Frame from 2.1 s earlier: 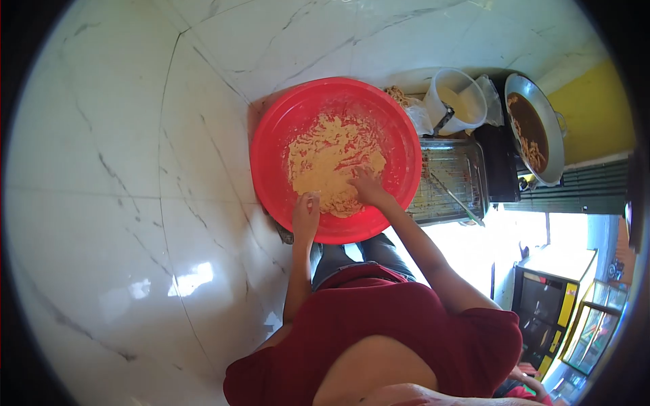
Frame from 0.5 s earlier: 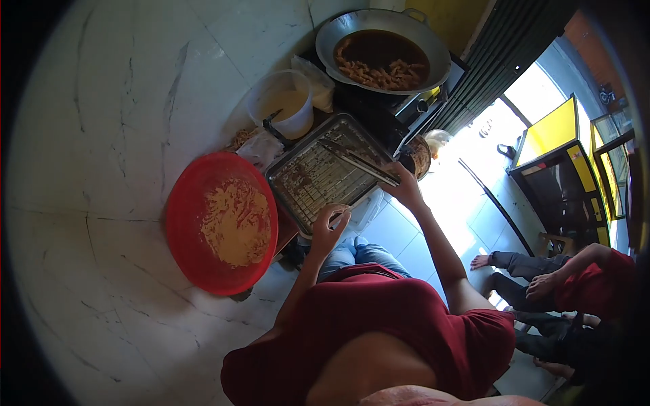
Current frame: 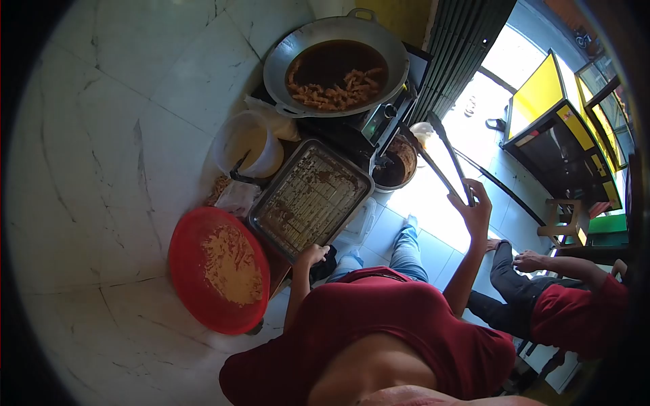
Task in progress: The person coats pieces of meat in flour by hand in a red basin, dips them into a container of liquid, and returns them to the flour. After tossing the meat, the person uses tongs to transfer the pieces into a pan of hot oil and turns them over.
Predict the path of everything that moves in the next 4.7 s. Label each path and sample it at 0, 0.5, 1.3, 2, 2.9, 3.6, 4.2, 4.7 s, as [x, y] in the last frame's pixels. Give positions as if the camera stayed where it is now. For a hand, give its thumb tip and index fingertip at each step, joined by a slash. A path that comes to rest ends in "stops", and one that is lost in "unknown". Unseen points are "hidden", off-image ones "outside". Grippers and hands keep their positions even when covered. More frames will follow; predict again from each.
metal tongs: [443, 162] [484, 74] [383, 58] [357, 43] [361, 66] [368, 60] [368, 62] [374, 48]
left hand: [329, 248]/[323, 250] [344, 235]/[335, 240] [368, 152]/[355, 159] [366, 155]/[356, 160] [365, 157]/[353, 165] stops
right hand: [450, 196]/[464, 181] [505, 104]/[509, 87] [409, 52]/[386, 41] [384, 35]/[364, 25] [387, 48]/[373, 44] [393, 47]/[376, 41] [392, 45]/[379, 40] [399, 34]/[385, 28]

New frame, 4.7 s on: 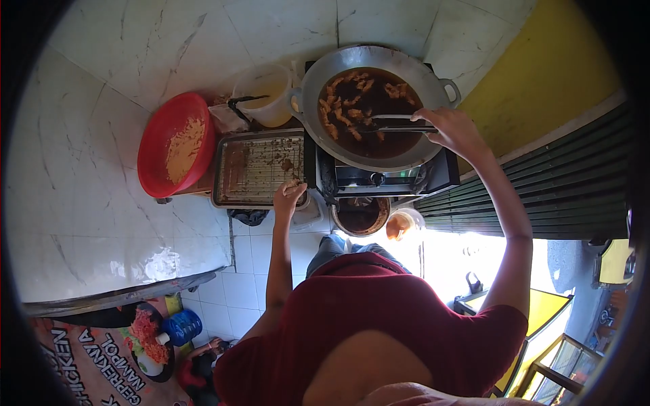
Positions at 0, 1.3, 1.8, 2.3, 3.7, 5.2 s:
metal tongs: [398, 123] [377, 113] [369, 81] [414, 100] [381, 84] [395, 135]
right hand: [430, 135]/[418, 117] [396, 133]/[382, 101] [387, 97]/[383, 78] [435, 112]/[431, 95] [394, 96]/[391, 81] [421, 149]/[411, 127]

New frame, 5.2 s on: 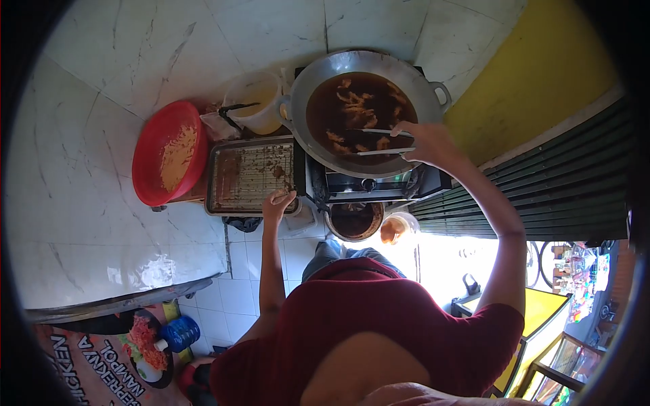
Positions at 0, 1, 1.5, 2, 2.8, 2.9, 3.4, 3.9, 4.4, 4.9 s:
metal tongs: [382, 141] [410, 121] [388, 140] [393, 113] [384, 114] [384, 114] [390, 125] [393, 144] [378, 110] [416, 103]
right hand: [408, 154]/[398, 133] [429, 129]/[424, 113] [416, 151]/[407, 134] [418, 128]/[409, 112] [411, 125]/[405, 116] [413, 126]/[408, 117] [418, 134]/[410, 122] [425, 149]/[414, 133] [402, 118]/[395, 104] [429, 109]/[426, 93]

